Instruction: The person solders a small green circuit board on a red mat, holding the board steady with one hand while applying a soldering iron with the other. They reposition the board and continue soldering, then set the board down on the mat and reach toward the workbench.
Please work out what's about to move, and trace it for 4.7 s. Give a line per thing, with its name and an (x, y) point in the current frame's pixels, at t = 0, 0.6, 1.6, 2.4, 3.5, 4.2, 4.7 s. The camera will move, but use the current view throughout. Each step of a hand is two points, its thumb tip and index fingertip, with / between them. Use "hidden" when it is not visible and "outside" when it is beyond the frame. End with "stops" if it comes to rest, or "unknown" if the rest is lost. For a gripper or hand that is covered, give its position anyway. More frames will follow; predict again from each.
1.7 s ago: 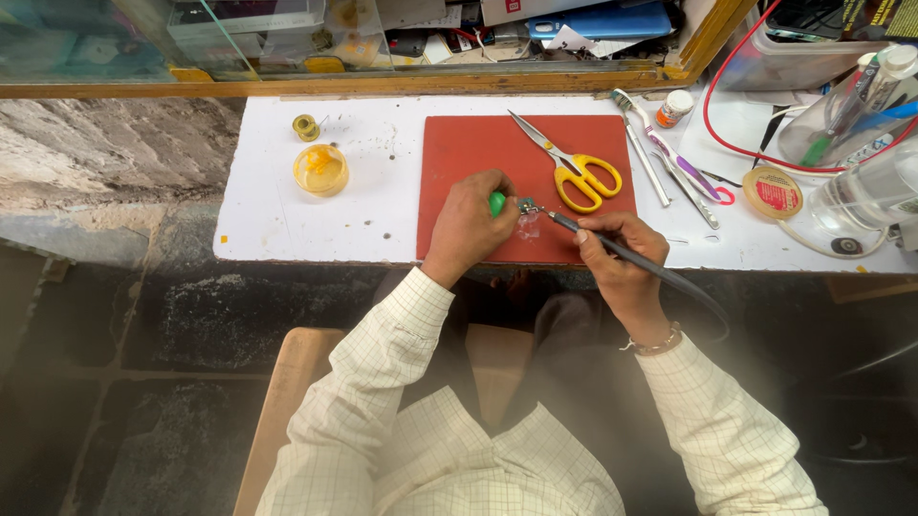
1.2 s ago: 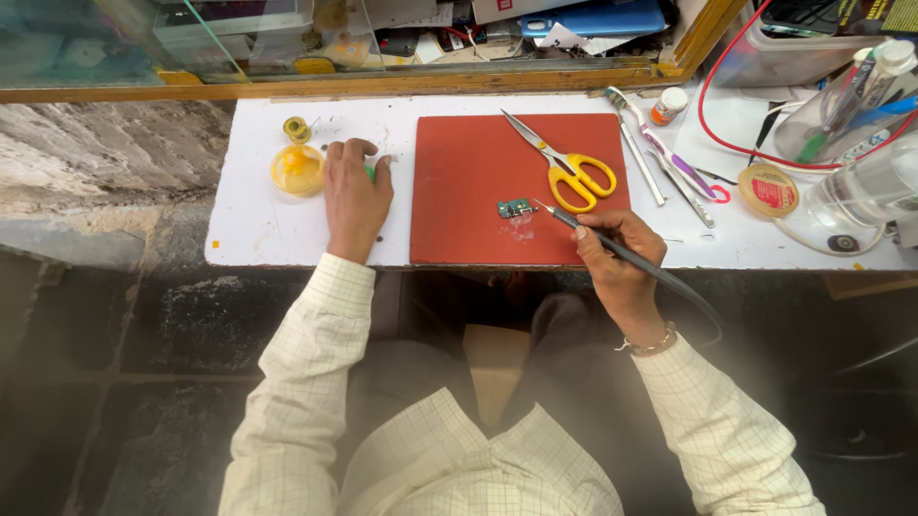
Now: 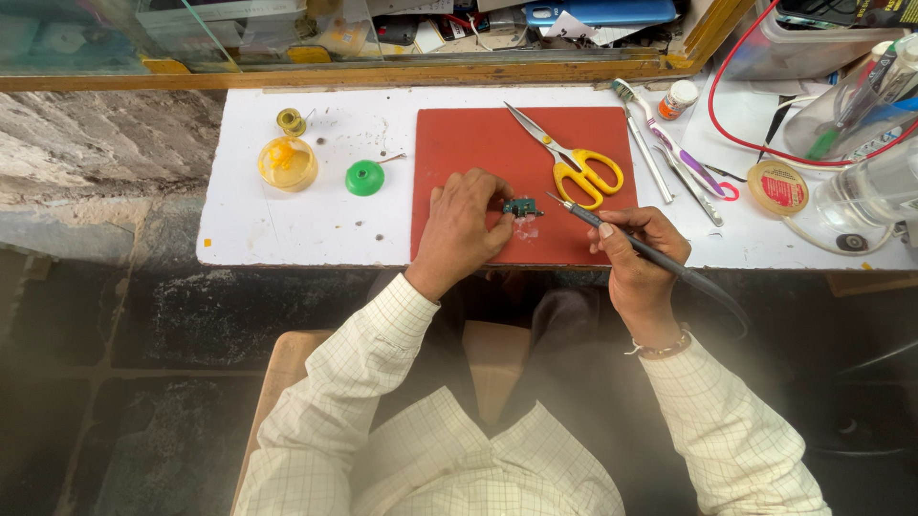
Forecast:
black soldering iron: (625, 239) (623, 240) (602, 264) (577, 265) outside outside (606, 305)
left hand: (508, 220)/(506, 198) (508, 219)/(506, 201) (507, 217)/(504, 196) (509, 215)/(504, 196) (487, 210)/(486, 194) (490, 208)/(487, 194) (505, 220)/(500, 201)
right hand: (605, 225)/(608, 218) (600, 228)/(603, 221) (577, 249)/(579, 242) (563, 254)/(558, 247) outside outside (588, 292)/(595, 274)

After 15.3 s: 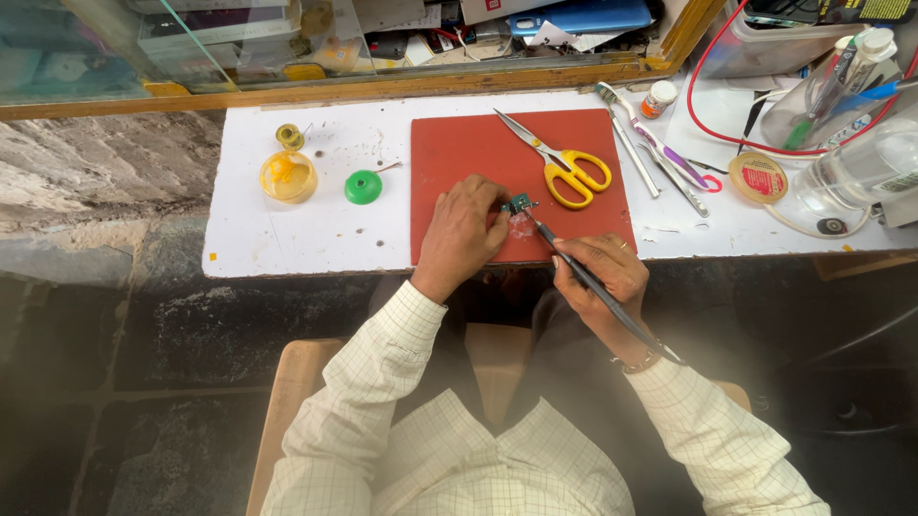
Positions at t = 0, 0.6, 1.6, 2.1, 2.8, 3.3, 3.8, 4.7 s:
black soldering iron: (584, 274) (599, 269) (590, 268) (588, 270) (586, 275) (584, 275) (581, 268) (603, 267)
right hand: (560, 257)/(563, 242) (573, 252)/(578, 239) (564, 255)/(569, 239) (560, 255)/(565, 239) (557, 258)/(563, 242) (555, 258)/(561, 241) (558, 254)/(563, 236) (580, 249)/(581, 234)

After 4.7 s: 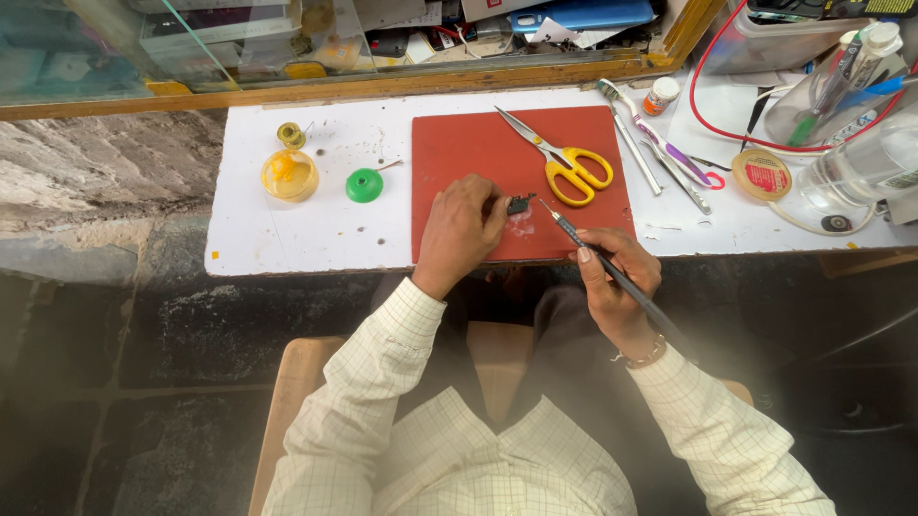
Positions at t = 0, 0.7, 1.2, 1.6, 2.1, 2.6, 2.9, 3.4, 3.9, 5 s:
black soldering iron: (605, 265) (601, 264) (596, 266) (592, 267) (592, 265) (592, 266) (591, 263) (598, 263) (620, 261) (681, 234)
left hand: (506, 200)/(492, 204) (505, 208)/(491, 212) (508, 209)/(492, 215) (507, 208)/(493, 212) (507, 206)/(493, 210) (507, 206)/(492, 211) (507, 207)/(493, 211) (507, 205)/(493, 208) (513, 216)/(506, 210) (514, 223)/(506, 204)
right hand: (582, 247)/(583, 232) (566, 246)/(572, 231) (562, 248)/(567, 232) (563, 250)/(566, 232) (563, 249)/(567, 232) (563, 248)/(567, 232) (562, 248)/(567, 230) (568, 247)/(574, 233) (591, 242)/(599, 230) (645, 219)/(645, 222)

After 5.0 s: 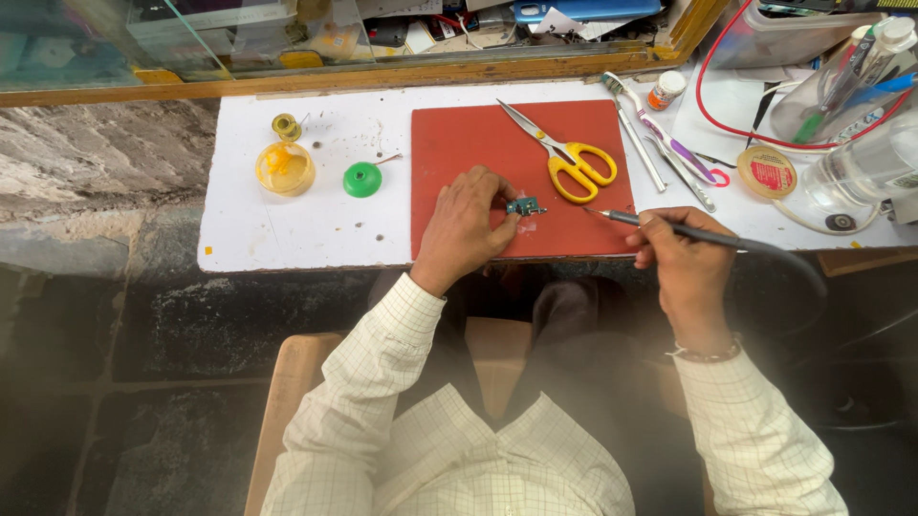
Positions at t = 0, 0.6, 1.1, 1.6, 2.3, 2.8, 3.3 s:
small green circuit board: (524, 206) (520, 205) (511, 206) (499, 201) (505, 207) stops
black soldering iron: (683, 231) (718, 226) (870, 402) outside hidden hidden hidden
left hand: (514, 218)/(506, 199) (507, 214)/(501, 198) (488, 208)/(486, 191) (461, 201)/(460, 185) (450, 202)/(458, 186) (450, 206)/(464, 184) (427, 215)/(441, 195)
right hand: (647, 216)/(646, 218) (673, 212)/(676, 225) (845, 380)/(844, 379) outside unknown

